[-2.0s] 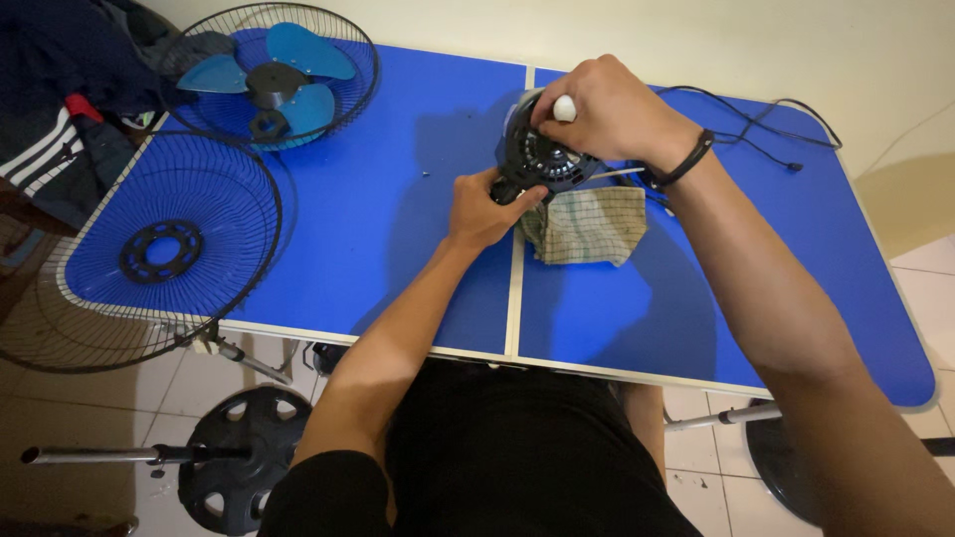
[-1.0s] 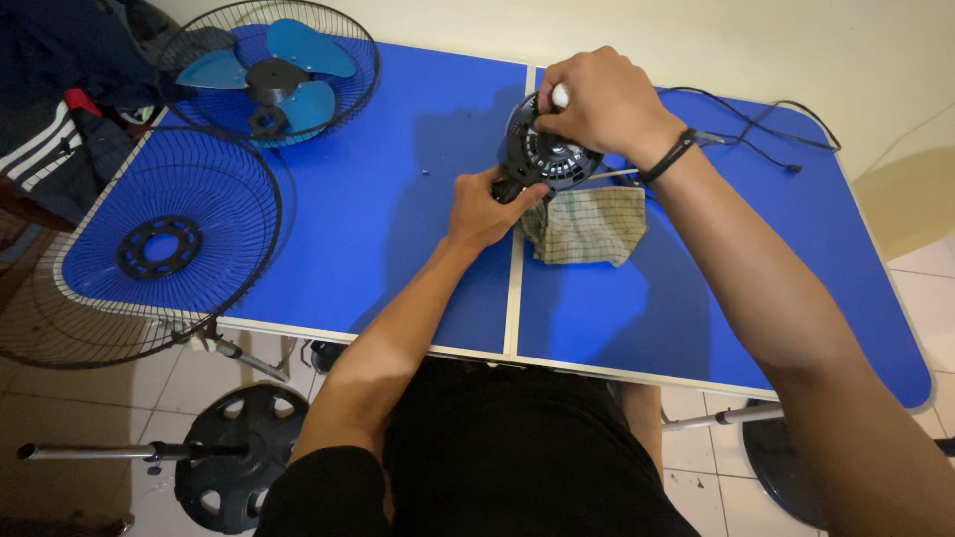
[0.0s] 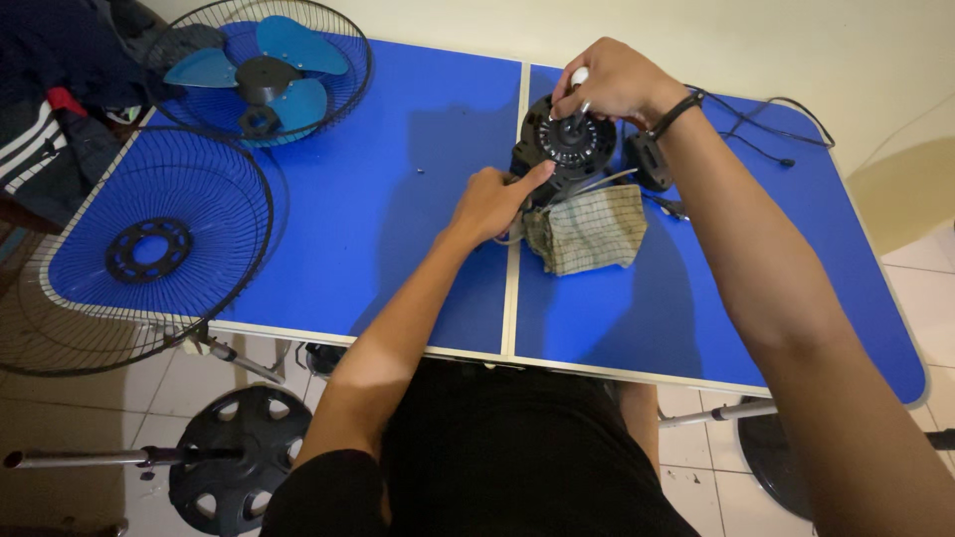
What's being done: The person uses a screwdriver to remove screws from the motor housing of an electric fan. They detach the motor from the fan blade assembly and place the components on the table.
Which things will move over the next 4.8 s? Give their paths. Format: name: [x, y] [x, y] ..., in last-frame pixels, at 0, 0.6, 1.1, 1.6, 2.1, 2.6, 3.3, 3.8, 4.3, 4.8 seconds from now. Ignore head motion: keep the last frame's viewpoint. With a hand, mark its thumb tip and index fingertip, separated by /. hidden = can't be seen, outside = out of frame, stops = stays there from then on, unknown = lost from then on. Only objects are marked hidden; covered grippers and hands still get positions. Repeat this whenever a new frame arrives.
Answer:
stars-and-stripes screwdriver: [580, 79] [597, 86] [604, 86] [638, 71] [610, 26] [607, 30] [572, 33] [601, 32] [592, 40] [589, 42]
left hand: [551, 169]/[510, 216] [546, 152]/[517, 209] [544, 149]/[510, 207] [542, 150]/[507, 207] [544, 154]/[508, 210] stops
right hand: [558, 116]/[562, 108] [562, 111]/[563, 107] [559, 111]/[564, 107] [620, 53]/[613, 20] outside outside [558, 30]/outside outside [588, 18]/outside [586, 16]/outside

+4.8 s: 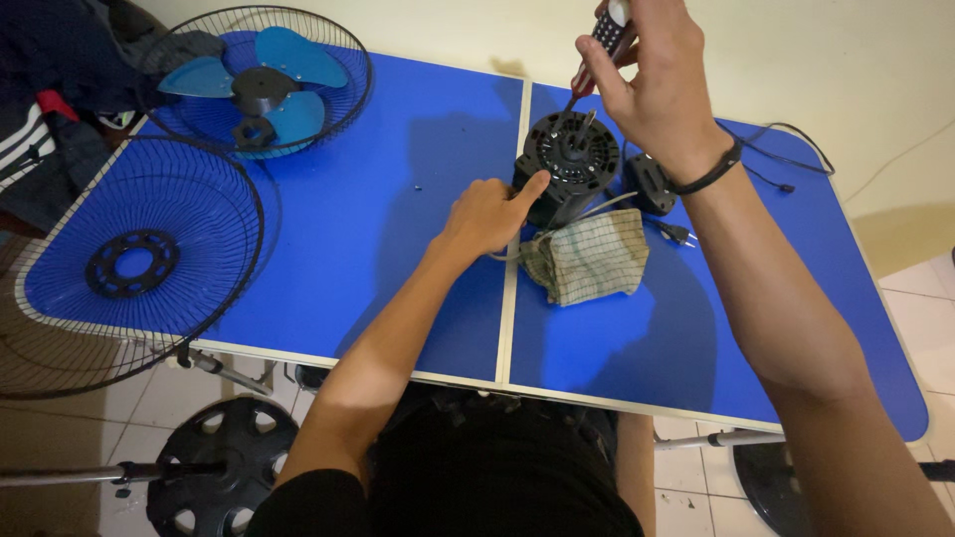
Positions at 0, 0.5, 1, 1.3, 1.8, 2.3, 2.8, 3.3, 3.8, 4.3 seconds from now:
black fan motor housing: [569, 166] [568, 163] [567, 165] [568, 164] [566, 166] [566, 159] [537, 132] [524, 140] [527, 147] [533, 167]
stars-and-stripes screwdriver: [589, 66] [594, 65] [592, 67] [592, 68] [585, 71] [607, 75] [573, 132] [563, 188] [597, 196] [623, 219]
left hand: [546, 177]/[511, 225] [545, 177]/[508, 228] [545, 178]/[511, 226] [544, 179]/[511, 230] [543, 177]/[506, 230] [542, 184]/[510, 230] [521, 174]/[505, 182] [509, 186]/[487, 182] [521, 195]/[491, 189] [527, 219]/[488, 205]
right hand: [587, 40]/[606, 11] [593, 39]/[613, 9] [592, 39]/[610, 8] [592, 39]/[611, 11] [608, 44]/[601, 2] [647, 61]/outside [617, 159]/[626, 105] [562, 206]/[608, 203] [606, 229]/[635, 194] [672, 208]/[678, 245]

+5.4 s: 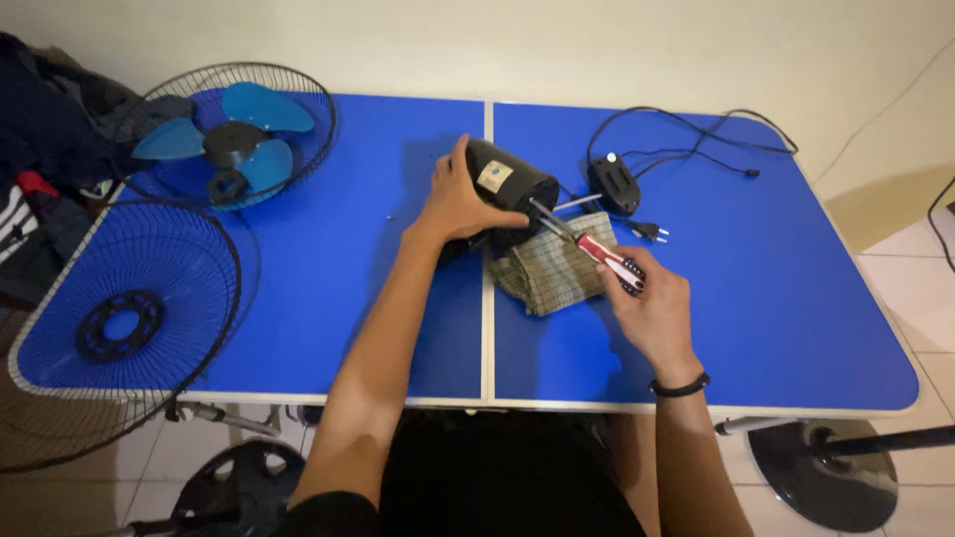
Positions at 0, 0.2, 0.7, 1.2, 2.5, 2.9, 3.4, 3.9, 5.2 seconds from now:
black fan motor housing: [507, 188] [514, 178] [526, 142] [524, 125] [496, 199] [493, 200] [497, 204] [496, 201] [481, 199]
stars-and-stripes screwdriver: [597, 252] [604, 255] [599, 270] [596, 272] [591, 268] [588, 265] [589, 266] [589, 264] [580, 255]
left hand: [523, 223]/[459, 135] [521, 220]/[480, 125] [535, 201]/[499, 84] [535, 191]/[505, 72] [513, 257]/[430, 224] [503, 256]/[478, 241] [502, 258]/[479, 241] [500, 259]/[473, 245] [494, 253]/[464, 243]
right hand: [602, 265]/[616, 254] [611, 263]/[617, 267] [591, 285]/[608, 269] [615, 265]/[585, 286] [591, 272]/[606, 267] [588, 270]/[603, 265] [589, 268]/[607, 262] [596, 273]/[609, 270] [600, 254]/[598, 255]

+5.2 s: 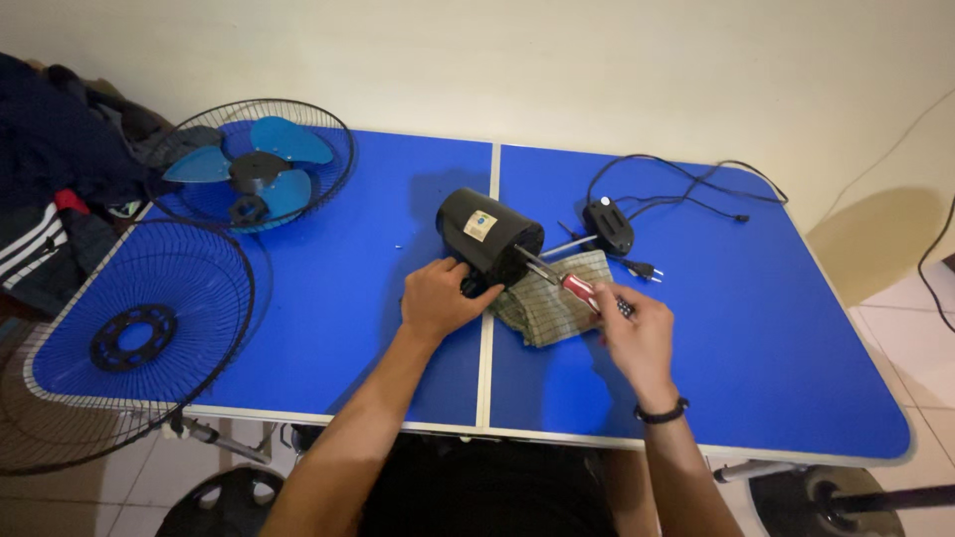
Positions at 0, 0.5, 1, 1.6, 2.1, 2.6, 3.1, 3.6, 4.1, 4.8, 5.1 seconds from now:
right hand: [599, 290]/[598, 291] [582, 311]/[595, 298] [589, 307]/[607, 289] [583, 317]/[601, 300] [582, 304]/[599, 299] [593, 283]/[595, 319] [593, 298]/[609, 291] [585, 317]/[608, 294] [602, 308]/[615, 295] [587, 311]/[616, 302] [605, 284]/[615, 319]

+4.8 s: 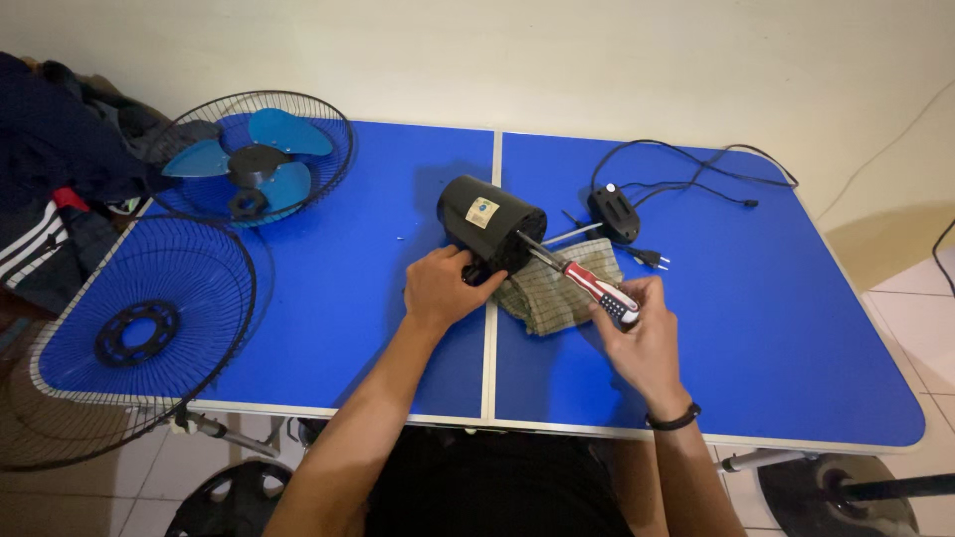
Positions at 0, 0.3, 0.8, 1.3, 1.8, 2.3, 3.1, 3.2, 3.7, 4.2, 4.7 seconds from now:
stars-and-stripes screwdriver: [586, 282] [588, 274] [592, 282] [586, 272] [611, 263] [522, 230] [577, 238] [572, 243] [573, 240] [592, 236] [579, 239]
small metal screw: [400, 237] [400, 237] [400, 237] [400, 237] [400, 237] [388, 239] [512, 204] [532, 214] [549, 219] hidden hidden
left hand: [501, 274]/[474, 267] [501, 274]/[478, 262] [502, 275]/[477, 265] [502, 271]/[475, 263] [490, 275]/[456, 266] [398, 245]/[388, 230] [505, 211]/[509, 200] [525, 214]/[531, 206] [534, 217]/[545, 221] [520, 233]/[500, 211] [507, 256]/[434, 211]
right hand: [593, 301]/[622, 291] [611, 273]/[621, 308] [602, 302]/[621, 299] [612, 277]/[616, 297] [639, 279]/[628, 278] [551, 242]/[554, 243] [543, 237]/[545, 226] [538, 237]/[542, 218] [548, 225]/[557, 216] [566, 227]/[575, 222] [556, 236]/[569, 239]

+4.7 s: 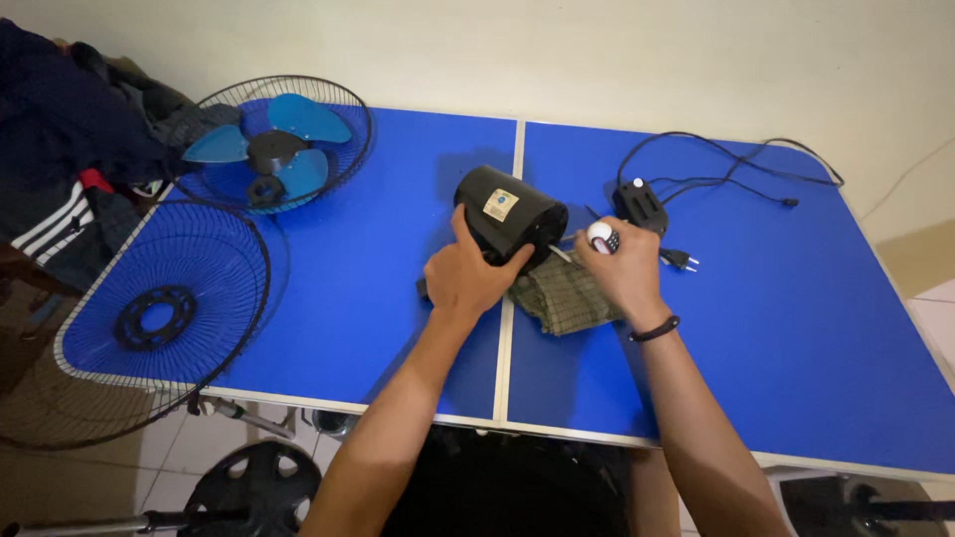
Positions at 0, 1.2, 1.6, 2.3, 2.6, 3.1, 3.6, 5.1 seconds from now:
black fan motor housing: [510, 215] [527, 239] [529, 244] [530, 244] [529, 241] [532, 231] [521, 209] [527, 209]
stars-and-stripes screwdriver: [603, 237] [585, 256] [583, 248] [592, 235] [592, 233] [595, 200] [620, 160] [601, 135]
left hand: [528, 253]/[454, 206] [518, 254]/[485, 229] [519, 256]/[485, 229] [520, 255]/[484, 232] [521, 253]/[483, 230] [514, 231]/[484, 228] [498, 198]/[486, 218] [508, 200]/[482, 218]
right hand: [579, 234]/[593, 237] [563, 247]/[572, 238] [569, 247]/[577, 242] [563, 242]/[571, 238] [567, 237]/[571, 232] [560, 214]/[572, 215] [597, 166]/[613, 129] [602, 127]/[642, 60]

